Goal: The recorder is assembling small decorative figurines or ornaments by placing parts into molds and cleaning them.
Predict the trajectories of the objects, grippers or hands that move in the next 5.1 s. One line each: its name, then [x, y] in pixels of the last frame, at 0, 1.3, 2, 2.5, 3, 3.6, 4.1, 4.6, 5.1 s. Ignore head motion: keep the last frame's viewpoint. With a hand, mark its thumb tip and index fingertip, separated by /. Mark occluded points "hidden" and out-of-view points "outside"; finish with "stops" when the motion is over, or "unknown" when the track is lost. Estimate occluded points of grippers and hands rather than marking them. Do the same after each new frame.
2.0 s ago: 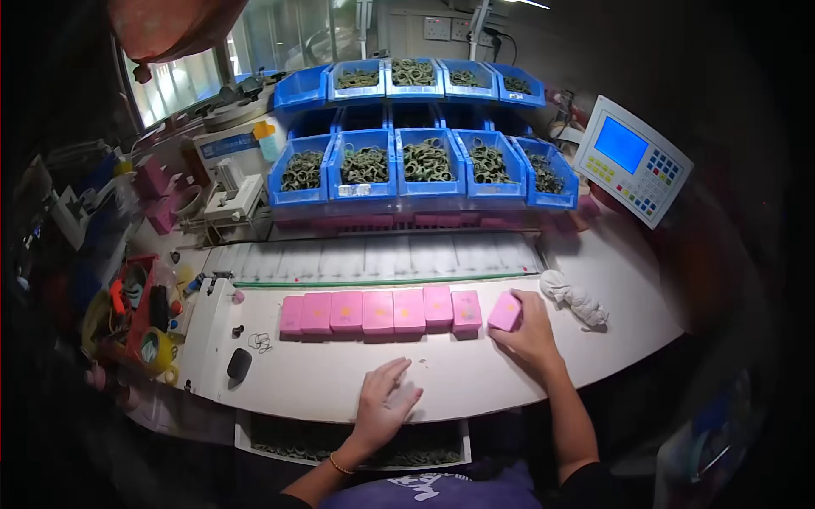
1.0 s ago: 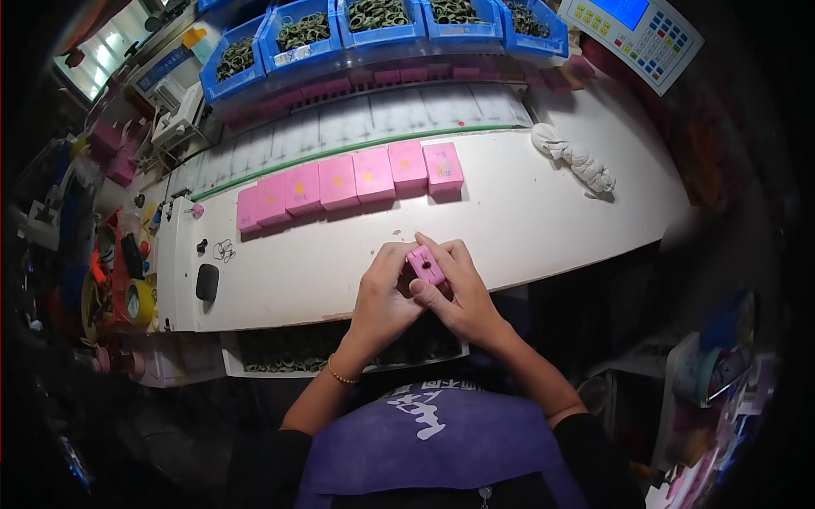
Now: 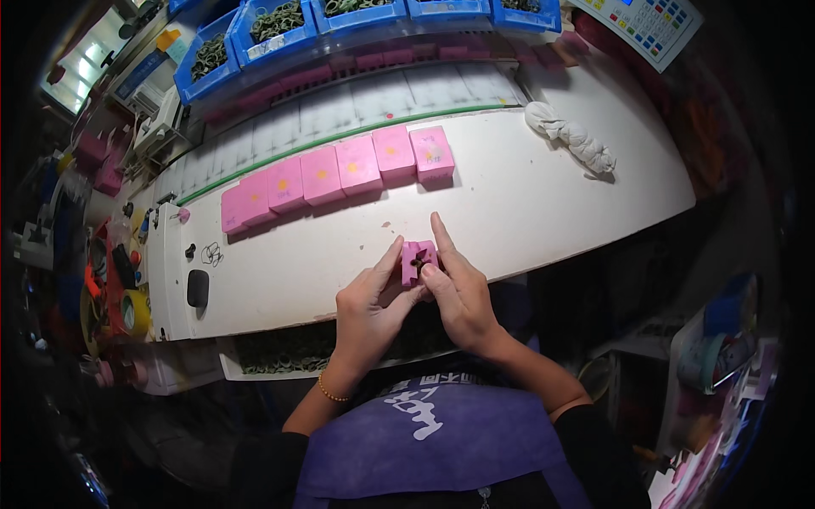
pink rubber mold: [419, 262] [441, 249] [467, 238] [446, 241] [415, 255] [376, 246] [376, 291] [368, 279] [349, 247]
white cloth powder pouch: [570, 137] [570, 137] [570, 137] [570, 137] [570, 137] [429, 284] [412, 233] [529, 153] [529, 153]
green wax ring: hidden [403, 260] [473, 214] [430, 201] stops
left hand: [416, 286]/[398, 235] [390, 266]/[384, 246] [424, 266]/[415, 232] [378, 246]/[371, 222] [429, 309]/[380, 220] [435, 312]/[377, 211] [438, 309]/[375, 212] [417, 284]/[386, 236] [392, 283]/[374, 241]
right hand: [431, 268]/[435, 220] [451, 266]/[433, 219] [487, 215]/[468, 216] [450, 258]/[451, 239] [478, 264]/[471, 247] [482, 305]/[441, 290] [439, 270]/[400, 242] [426, 288]/[425, 243] [446, 225]/[449, 193]

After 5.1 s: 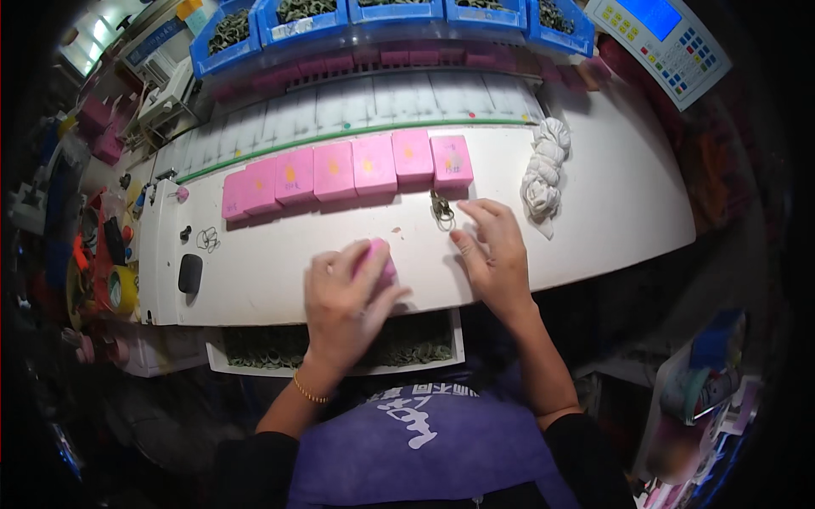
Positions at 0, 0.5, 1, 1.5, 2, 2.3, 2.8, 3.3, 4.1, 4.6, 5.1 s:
pink rubber mold: [379, 261] [284, 103] [231, 123] [231, 123] [231, 123] [231, 123] [231, 123] [231, 123] [231, 123] hidden hidden
pink rubber mold: [451, 162] [451, 162] [451, 162] [451, 162] [451, 162] [451, 162] [451, 162] [444, 241] [422, 286] stops
green wax ring: [442, 211] [438, 212] [417, 261] [411, 296] [425, 293] [393, 260] hidden hidden hidden hidden hidden
left hand: [396, 291]/[383, 247] [303, 110]/[285, 94] [412, 271]/[426, 251] [424, 305]/[420, 269] [443, 309]/[445, 287] [400, 274]/[395, 252] [418, 126]/[389, 73] [431, 280]/[451, 229] [426, 302]/[419, 264] [430, 302]/[420, 263] [434, 305]/[420, 264]
right hand: [456, 238]/[464, 206] [452, 229]/[454, 220] [423, 286]/[428, 272] [436, 292]/[433, 273] [444, 307]/[450, 303] [419, 333]/[430, 332] [455, 301]/[455, 293] [456, 258]/[467, 216] [428, 313]/[431, 255] [436, 307]/[439, 266] [439, 300]/[441, 271]

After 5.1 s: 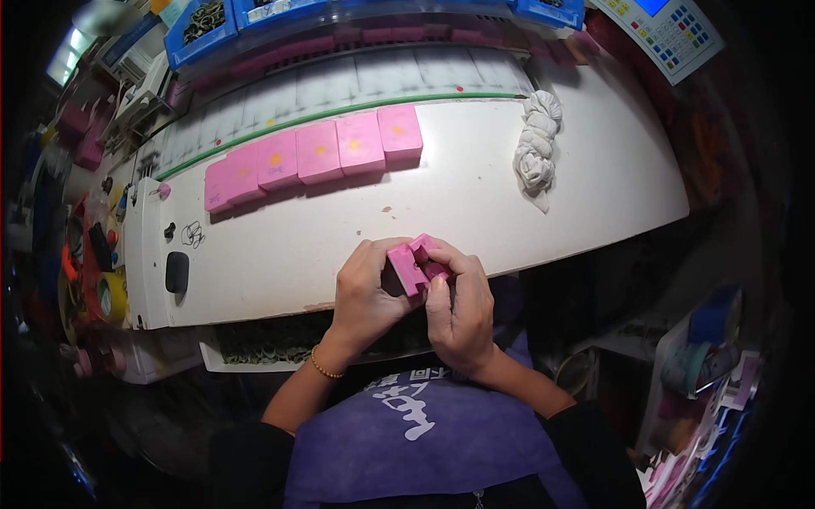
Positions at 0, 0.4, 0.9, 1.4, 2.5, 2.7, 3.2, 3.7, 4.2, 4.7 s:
pink rubber mold: [418, 265] [415, 264] [407, 265] [406, 265] [395, 255] [401, 244] [395, 243] [394, 242] [390, 251] [383, 242]
white cloth powder pouch: [536, 146] [536, 146] [536, 146] [536, 146] [536, 146] [536, 146] [536, 146] [531, 117] [419, 240] [541, 182]
green wax ring: hidden [423, 262] [426, 259] [431, 257] [428, 183] stops
pink and yellow mold core half: hidden hidden hidden [418, 248] [423, 175] stops
pink and yellow mold core half: hidden hidden hidden [434, 267] [432, 193] stops
left hand: [428, 285]/[411, 244] [421, 290]/[404, 246] [415, 289]/[395, 243] [413, 287]/[388, 244] [402, 255]/[379, 242] [409, 244]/[386, 240] [406, 290]/[393, 212] [411, 286]/[390, 204] [411, 285]/[386, 202] [379, 263]/[391, 223]
right hand: [434, 280]/[434, 249] [436, 281]/[439, 235] [431, 283]/[424, 252] [435, 250]/[422, 224] [407, 266]/[400, 218] [421, 239]/[409, 203] [417, 197]/[411, 157] [541, 139]/[545, 112] [461, 280]/[427, 241] [479, 257]/[475, 212]

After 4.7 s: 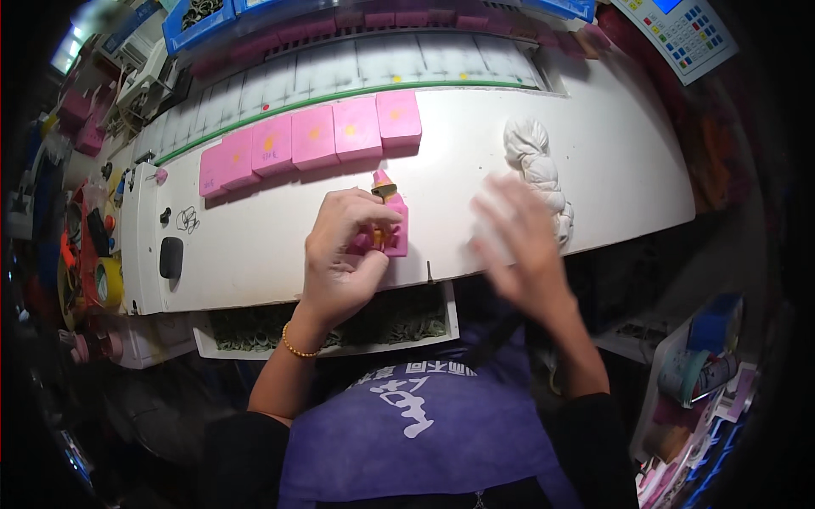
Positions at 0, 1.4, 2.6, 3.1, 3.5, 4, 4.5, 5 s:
pink rubber mold: [385, 229] [338, 222] stops
white cloth powder pouch: [540, 172] [540, 172] [540, 172] [540, 172] [540, 172] [540, 172] [540, 172] [541, 150]
green wax ring: [383, 188] [449, 251] [448, 244] [480, 197] [492, 163] stops
pink and yellow mold core half: [381, 179] [461, 241] [463, 185] [463, 185] [458, 187] [454, 249] [447, 267] [440, 223]
pink and yellow mold core half: [388, 197] [439, 259] [437, 248] [462, 276] [431, 247] [432, 257] [450, 289] [451, 243]
left hand: [380, 251]/[394, 210] [428, 256]/[431, 232] [442, 246]/[442, 267] [468, 285]/[453, 287] [433, 265]/[421, 248] [434, 273]/[429, 243] [447, 306]/[440, 233] [459, 256]/[443, 208]
right hand: [484, 251]/[482, 204] [460, 246]/[446, 239] [450, 264]/[451, 221] [488, 207]/[486, 174] [463, 196]/[469, 171] [459, 258]/[452, 232] [460, 268]/[449, 219] [546, 179]/[544, 138]

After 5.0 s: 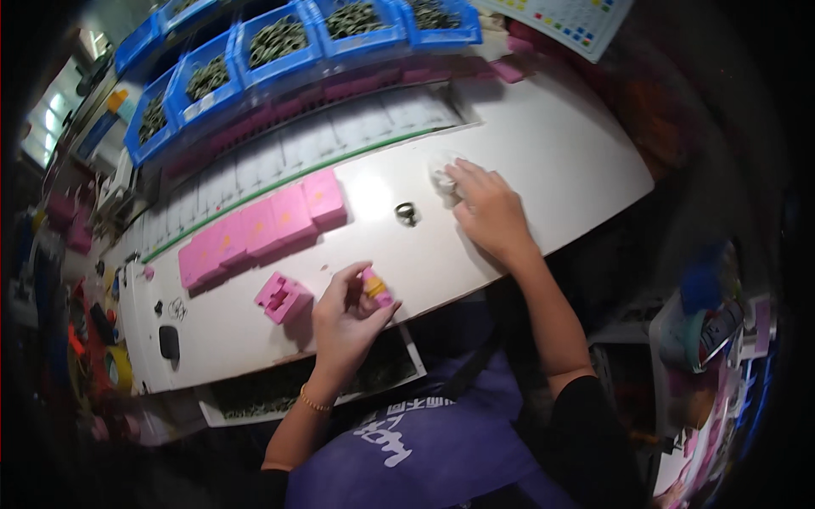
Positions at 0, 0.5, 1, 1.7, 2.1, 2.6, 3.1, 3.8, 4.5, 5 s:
pink rubber mold: [283, 299] [283, 299] [283, 299] [289, 308] [302, 313] [303, 317] [314, 346] [313, 335] [211, 177] [145, 212]
white cloth powder pouch: [452, 185] [434, 335] [488, 212] stops
green wax ring: [406, 214] [406, 214] [406, 214] [406, 214] [406, 214] [406, 214] [406, 214] [406, 214] [411, 213] [421, 229]
pink and yellow mold core half: [372, 280] [375, 272] [379, 274] [284, 273] [312, 293] [313, 304] hidden hidden hidden hidden
pink and yellow mold core half: [381, 295] [382, 292] [385, 294] [291, 291] [312, 312] [314, 323] hidden hidden hidden hidden
left hand: [395, 304]/[370, 266] [398, 307]/[369, 254] [397, 311]/[381, 256] [292, 306]/[280, 289] [288, 309]/[302, 296] [293, 310]/[303, 290] [333, 367]/[338, 320] [338, 369]/[328, 331] [233, 171]/[198, 178] [231, 278]/[190, 264]
right hand: [463, 209]/[449, 173] [434, 312]/[395, 285] [444, 276]/[432, 226] [283, 327]/[282, 271] [310, 333]/[308, 288] [330, 327]/[316, 291] [339, 378]/[299, 312] [368, 317]/[352, 269] [412, 223]/[418, 220] [427, 235]/[422, 236]

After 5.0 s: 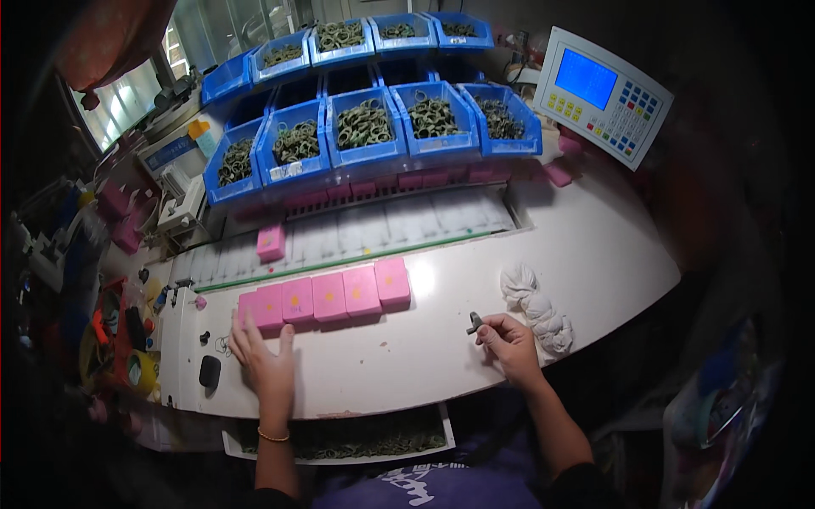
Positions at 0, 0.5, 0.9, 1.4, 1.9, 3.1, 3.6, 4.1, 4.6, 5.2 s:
white cloth powder pouch: [537, 308] [537, 308] [537, 308] [537, 308] [537, 308] [537, 308] [537, 308] [537, 308] [535, 288] [537, 282]
green wax ring: [475, 322] [473, 287] [457, 276] [487, 278] [478, 34] hidden hidden hidden hidden hidden
pink rubber mold: [392, 282] [394, 286] [390, 282] [448, 273] [444, 275] [444, 275] [444, 275] [444, 275] [444, 275] [474, 296]
pink rubber mold: [362, 290] [364, 295] [360, 292] [418, 281] stops
pink rubber mold: [329, 296] [332, 302] [329, 299] [386, 287] stops
pink rubber mold: [298, 300] [300, 305] [297, 302] [353, 291] stops
pink rubber mold: [270, 307] [272, 311] [271, 309] [322, 298] stops
pink rubber mold: [248, 310] [250, 314] [249, 313] [297, 304] [289, 311] hidden hidden [290, 305] stops
bunch of pink and brown molds: hidden hidden hidden hidden hidden [544, 178] [559, 190] [599, 246] stops
left hand: [292, 331]/[255, 308] [270, 321]/[239, 309] [266, 322]/[241, 309] [301, 322]/[280, 301] [291, 335]/[279, 315] [530, 195]/[520, 153] [550, 204]/[528, 177] [597, 270]/[581, 223] [416, 446]/[421, 424] [425, 452]/[427, 433]
right hand: [480, 328]/[475, 328] [479, 290]/[473, 294] [467, 281]/[460, 280] [494, 278]/[488, 283] [483, 43]/[481, 45] [571, 138]/[578, 125] [586, 170]/[593, 155] [637, 231]/[643, 226] [511, 317]/[506, 301] [460, 317]/[483, 266]

